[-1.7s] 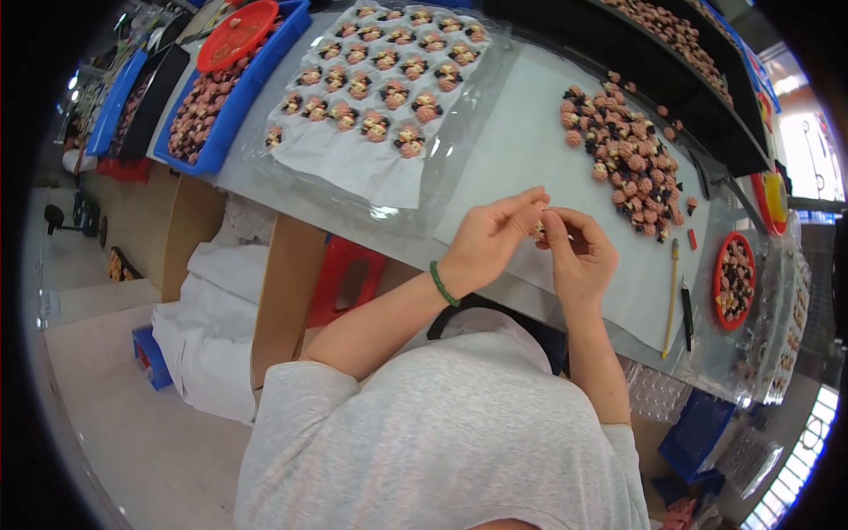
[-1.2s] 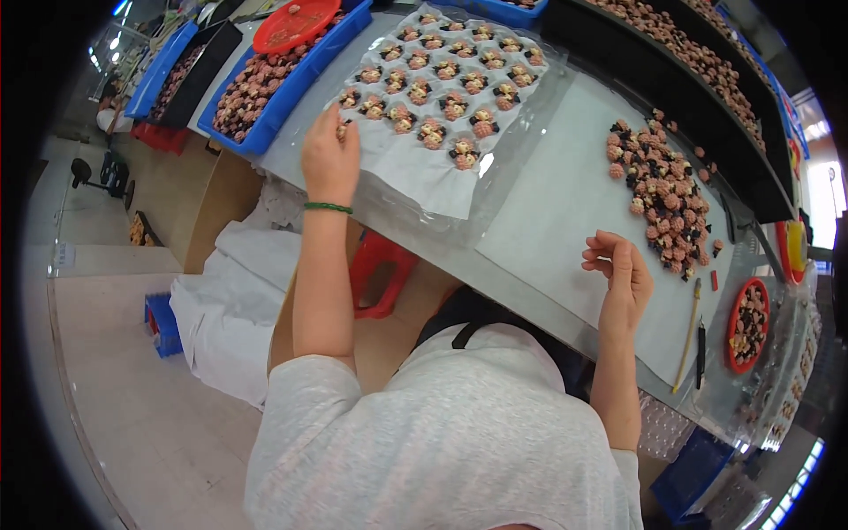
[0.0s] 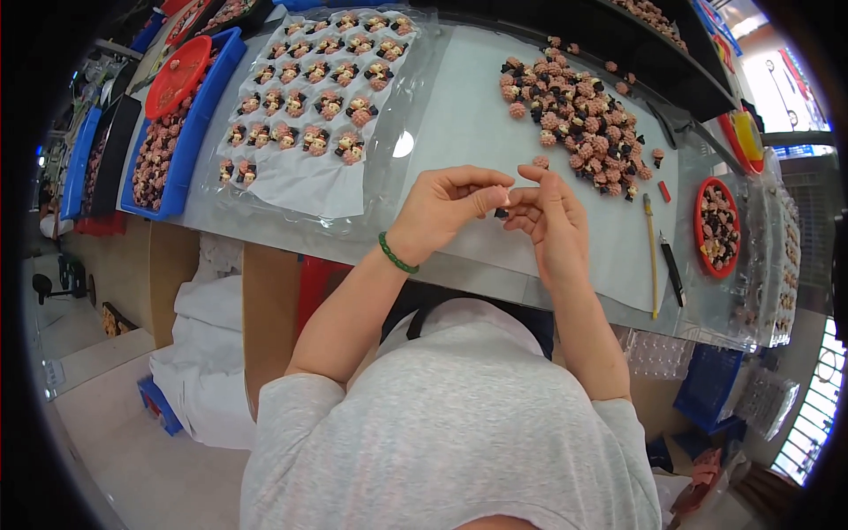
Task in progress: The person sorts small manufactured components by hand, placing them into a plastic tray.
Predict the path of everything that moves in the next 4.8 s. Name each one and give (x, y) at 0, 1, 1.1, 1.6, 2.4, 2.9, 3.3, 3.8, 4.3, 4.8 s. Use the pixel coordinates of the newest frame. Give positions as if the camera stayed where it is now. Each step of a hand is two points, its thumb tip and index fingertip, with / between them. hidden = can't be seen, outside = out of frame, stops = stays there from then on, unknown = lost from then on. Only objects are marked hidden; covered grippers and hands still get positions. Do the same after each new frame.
small pink and black figurine: (502, 208) (470, 203) hidden hidden hidden hidden hidden hidden hidden hidden
small pink and black figurine: (541, 163) (529, 167) (513, 181) (511, 191) (431, 199) (367, 188) (320, 181) (270, 177) stops
small pink and black figurine: hidden hidden hidden hidden hidden (544, 134) (549, 128) (499, 193) (476, 201) (469, 190)
left hand: (501, 196)/(513, 182) (480, 169)/(492, 168) (494, 174)/(503, 174) (502, 181)/(510, 189) (443, 204)/(436, 163) (283, 174)/(266, 154) (311, 161)/(297, 135) (494, 178)/(501, 175) (477, 173)/(495, 166) (507, 190)/(506, 164)
right hand: (528, 183)/(518, 172) (531, 178)/(538, 160) (526, 182)/(525, 166) (524, 205)/(523, 187) (514, 201)/(492, 201) (521, 177)/(517, 167) (550, 122)/(549, 105) (517, 195)/(507, 184) (502, 201)/(494, 187) (517, 172)/(522, 149)

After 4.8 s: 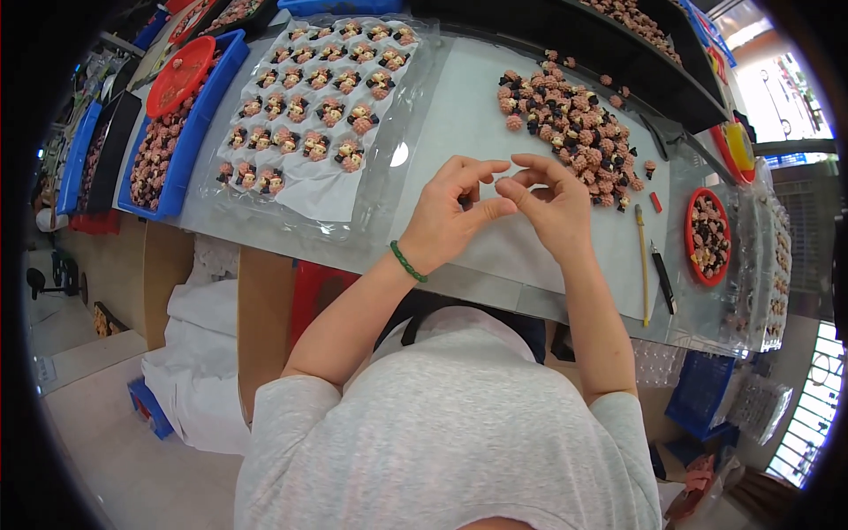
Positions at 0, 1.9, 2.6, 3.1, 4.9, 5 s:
small pink and black figurine: (466, 199) hidden (299, 183) stops
small pink and black figurine: (514, 122) (514, 122) (499, 204) (475, 197) (459, 197) (459, 198)
left hand: (502, 200)/(502, 174) (331, 194)/(300, 162) (495, 195)/(505, 183) (480, 184)/(483, 176) (483, 190)/(493, 185) (482, 190)/(493, 185)
right hand: (512, 182)/(517, 159) (494, 158)/(496, 143) (511, 175)/(500, 205) (512, 195)/(492, 199) (504, 213)/(507, 198) (506, 213)/(508, 198)

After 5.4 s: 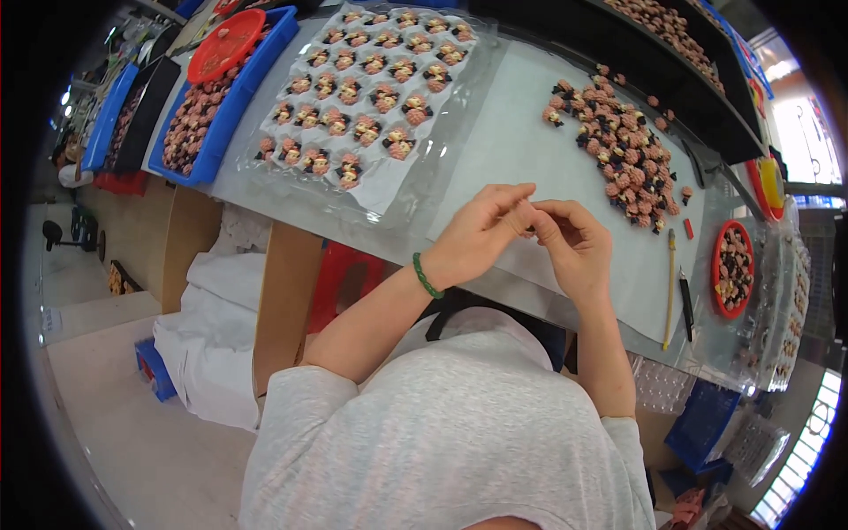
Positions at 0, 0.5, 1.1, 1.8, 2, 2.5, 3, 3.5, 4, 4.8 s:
clear plastic tray of figurines: (367, 95) (367, 95) (331, 119) (336, 87) stops
white tissue paper sheet: hidden hidden hidden hidden hidden (248, 229) (196, 259) (195, 244) (206, 181) (525, 104)
small pink and black figurine: (529, 225) (366, 172) (297, 203) (297, 203) (297, 203) (297, 203) (297, 203) (297, 203) hidden hidden
left hand: (529, 216)/(533, 189) (387, 176)/(372, 141) (304, 254)/(292, 213) (246, 217)/(242, 216) (295, 239)/(281, 238) (237, 244)/(236, 251) (184, 258)/(174, 237) (164, 269)/(181, 230) (240, 285)/(221, 264) (485, 35)/outside
right hand: (532, 220)/(531, 208) (543, 190)/(519, 191) (526, 111)/(523, 104) (489, 126)/(487, 104) (531, 151)/(528, 135) (424, 166)/(417, 154) (199, 258)/(200, 239) (186, 205)/(200, 199) (207, 115)/(224, 102) (552, 3)/outside

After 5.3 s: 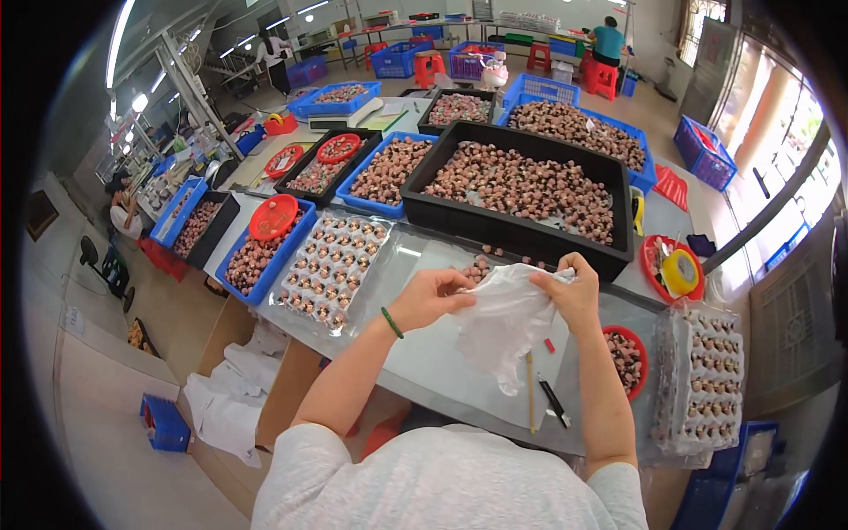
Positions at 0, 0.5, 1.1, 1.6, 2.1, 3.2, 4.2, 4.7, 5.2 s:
white tissue paper sheet: (506, 318) (572, 383) (601, 325) (575, 305) (626, 333) (617, 396) (686, 407) (707, 395) (705, 376)
left hand: (471, 297)/(473, 287) (585, 330)/(589, 309) (599, 283)/(595, 220) (539, 231)/(536, 230) (644, 305)/(643, 278) (649, 258)/(645, 267) (685, 346)/(683, 342) (717, 353)/(716, 354) (689, 323)/(685, 315)
right hand: (535, 272)/(563, 277) (586, 319)/(609, 301) (632, 298)/(636, 291) (651, 344)/(653, 338) (658, 310)/(660, 295) (643, 409)/(653, 397) (719, 473)/(713, 474) (744, 351)/(745, 350) (747, 332)/(752, 343)

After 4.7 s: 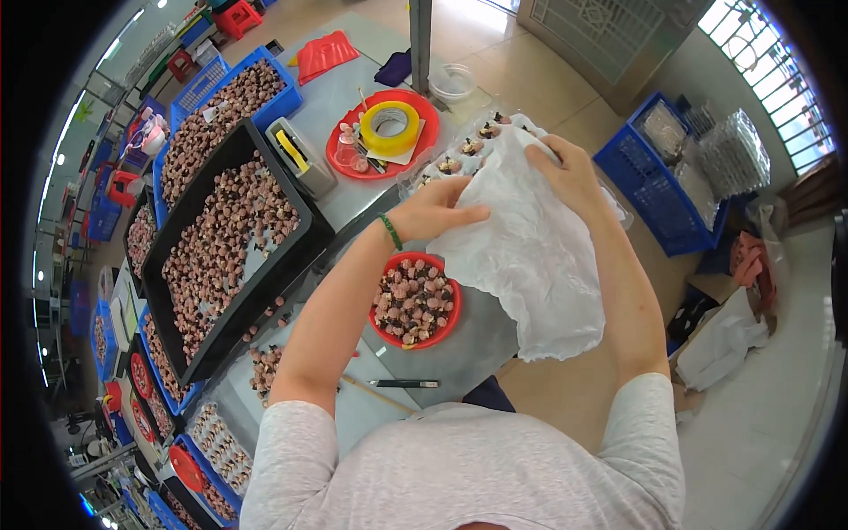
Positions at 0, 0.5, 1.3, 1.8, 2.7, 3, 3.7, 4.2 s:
white tissue paper sheet: (527, 245) (513, 207) (527, 217) (519, 213) (515, 204) (516, 202) (473, 197) (473, 197)
left hand: (485, 210)/(490, 198) (430, 193)/(421, 184) (498, 178)/(496, 141) (570, 271)/(577, 221) (520, 233)/(505, 184) (525, 233)/(509, 183) (430, 256)/(411, 225) (278, 495)/(282, 505)
right hand: (527, 155)/(531, 144) (520, 108)/(541, 109) (558, 329)/(557, 327) (620, 242)/(630, 237) (567, 167)/(565, 149) (589, 152)/(590, 134) (390, 182)/(382, 150) (209, 415)/(199, 408)

